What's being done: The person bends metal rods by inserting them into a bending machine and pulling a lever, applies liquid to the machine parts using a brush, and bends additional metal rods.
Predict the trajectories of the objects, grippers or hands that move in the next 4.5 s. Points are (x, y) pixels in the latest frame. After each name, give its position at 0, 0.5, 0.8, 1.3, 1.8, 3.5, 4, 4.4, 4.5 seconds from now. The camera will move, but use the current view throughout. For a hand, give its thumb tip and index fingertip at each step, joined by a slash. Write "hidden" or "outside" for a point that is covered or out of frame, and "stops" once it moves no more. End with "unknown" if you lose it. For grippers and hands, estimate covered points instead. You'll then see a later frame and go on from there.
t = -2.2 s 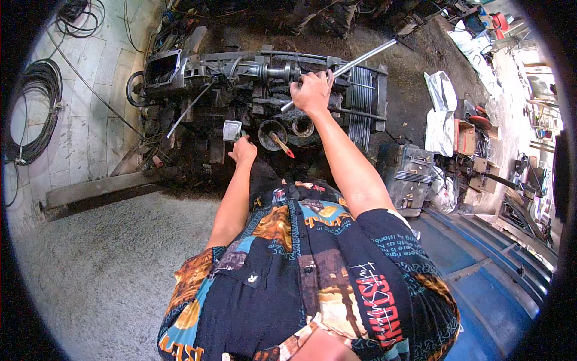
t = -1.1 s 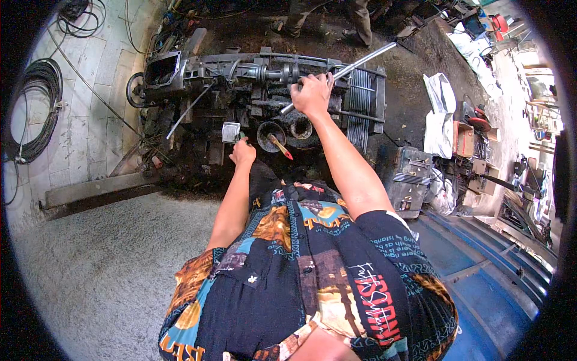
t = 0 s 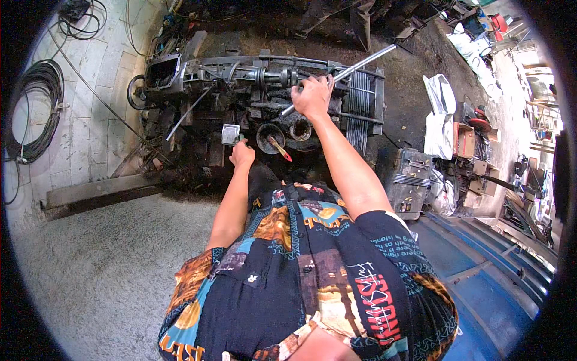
long silver metal pipe: (339, 77) (340, 77) (340, 77) (342, 77) (343, 77) (347, 78) (352, 79) (355, 84) (355, 84)
dark metal sliding clamp: (314, 92) (315, 92) (315, 92) (316, 92) (317, 93) (322, 93) (340, 84) (350, 87) (350, 87)
right hand: (295, 87)/(304, 87) (295, 87)/(305, 87) (296, 87)/(306, 87) (297, 88)/(306, 87) (299, 87)/(307, 86) (304, 89)/(312, 87) (326, 85)/(335, 69) (349, 77)/(353, 65) (350, 77)/(353, 65)

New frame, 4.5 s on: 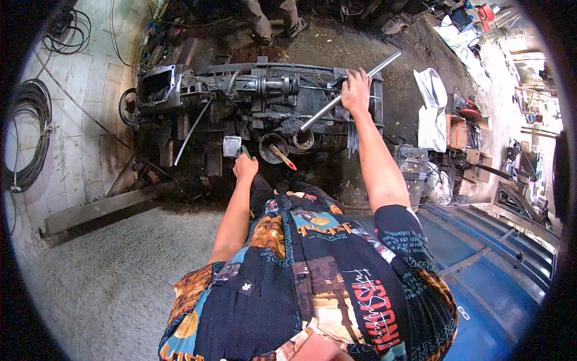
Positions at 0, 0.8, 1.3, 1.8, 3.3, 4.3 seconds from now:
dark metal sliding clamp: (347, 93) (342, 91) (338, 91) (337, 91) stops
right hand: (346, 82)/(349, 70) (341, 84)/(342, 72) (335, 83)/(338, 72) (335, 83)/(337, 73) (316, 94)/(321, 89) (316, 93)/(322, 90)

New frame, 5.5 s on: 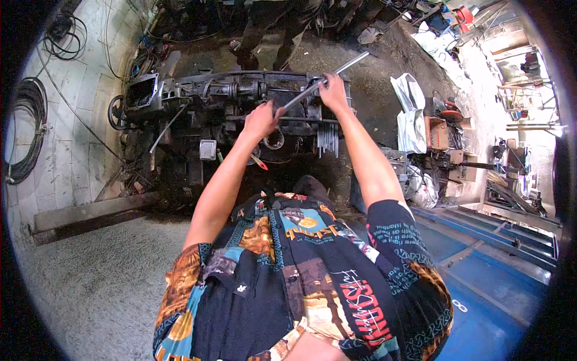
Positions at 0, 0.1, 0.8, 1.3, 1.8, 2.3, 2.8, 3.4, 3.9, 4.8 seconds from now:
long silver metal pipe: (317, 85) (319, 84) (327, 80) (324, 83) (323, 90) (326, 89) (330, 86) (327, 79) (335, 76) (335, 76)
left hand: (281, 108)/(269, 107) (286, 109)/(273, 110) (305, 105)/(285, 112) (297, 111)/(279, 120) (292, 119)/(285, 123) (347, 130)/(342, 144) (284, 124)/(273, 124) (277, 99)/(271, 97) (323, 115)/(312, 96) (324, 128)/(307, 110)
right hand: (319, 82)/(324, 72) (322, 77)/(327, 69) (341, 70)/(345, 61) (355, 52)/(354, 55) (357, 51)/(360, 56) (300, 39)/(300, 41) (307, 94)/(310, 96) (351, 87)/(353, 80) (337, 104)/(336, 96) (340, 103)/(332, 93)

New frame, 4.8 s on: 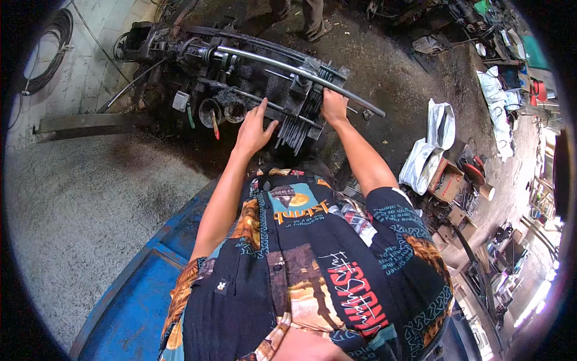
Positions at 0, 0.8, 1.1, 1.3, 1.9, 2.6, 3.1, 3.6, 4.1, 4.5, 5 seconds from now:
thin metal rod: (308, 88) (356, 117) (328, 140) (291, 126) (270, 109) (194, 89) (241, 72) (264, 68) (280, 65) (340, 71) (284, 80)
left hand: (277, 123)/(264, 97) (274, 123)/(262, 102) (261, 113)/(255, 93) (241, 105)/(237, 87) (217, 112)/(214, 95) (203, 113)/(199, 103) (200, 96)/(199, 87) (165, 55)/(180, 28) (166, 49)/(190, 16) (166, 43)/(190, 17) (169, 45)/(211, 17)
right hand: (327, 100)/(324, 86) (361, 122)/(361, 120) (333, 143)/(334, 141) (301, 130)/(305, 130) (282, 110)/(284, 110) (225, 91)/(224, 86) (259, 76)/(264, 73) (318, 63)/(322, 58) (340, 64)/(340, 65) (343, 65)/(344, 66) (323, 83)/(322, 70)

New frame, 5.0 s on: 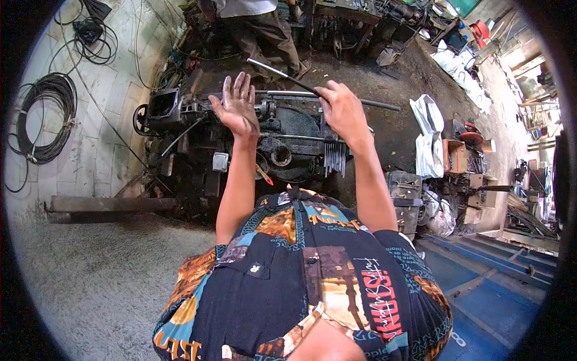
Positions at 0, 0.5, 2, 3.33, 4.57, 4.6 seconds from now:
thin metal rod: (311, 90) (315, 102) (424, 190) (388, 232) hidden hidden
left hand: (207, 96)/(228, 75) (216, 100)/(245, 79) (440, 174)/(439, 166) (395, 191)/(393, 186) (349, 151)/(350, 137) (344, 150)/(345, 136)
right hand: (324, 98)/(319, 90) (322, 109)/(319, 101) (426, 188)/(425, 191) (386, 202)/(386, 204) (358, 154)/(358, 151) (354, 154)/(354, 151)

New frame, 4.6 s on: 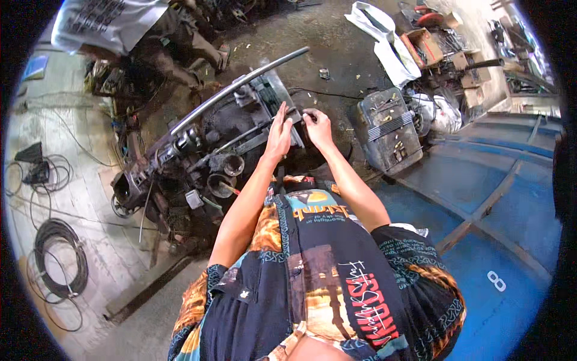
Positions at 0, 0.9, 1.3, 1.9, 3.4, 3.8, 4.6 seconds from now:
thin metal rod: hidden hidden hidden (290, 148) (229, 146) (262, 128) (263, 109)
left hand: (289, 120)/(285, 103) (253, 159)/(248, 147) (244, 169)/(240, 158) (259, 156)/(261, 156) (156, 161)/(151, 151) (226, 155)/(222, 147) (223, 150)/(222, 143)
right hand: (306, 114)/(305, 110) (280, 150)/(285, 143) (280, 143)/(282, 141) (319, 173)/(312, 169) (238, 150)/(240, 143) (236, 143)/(239, 131) (343, 47)/(310, 27)

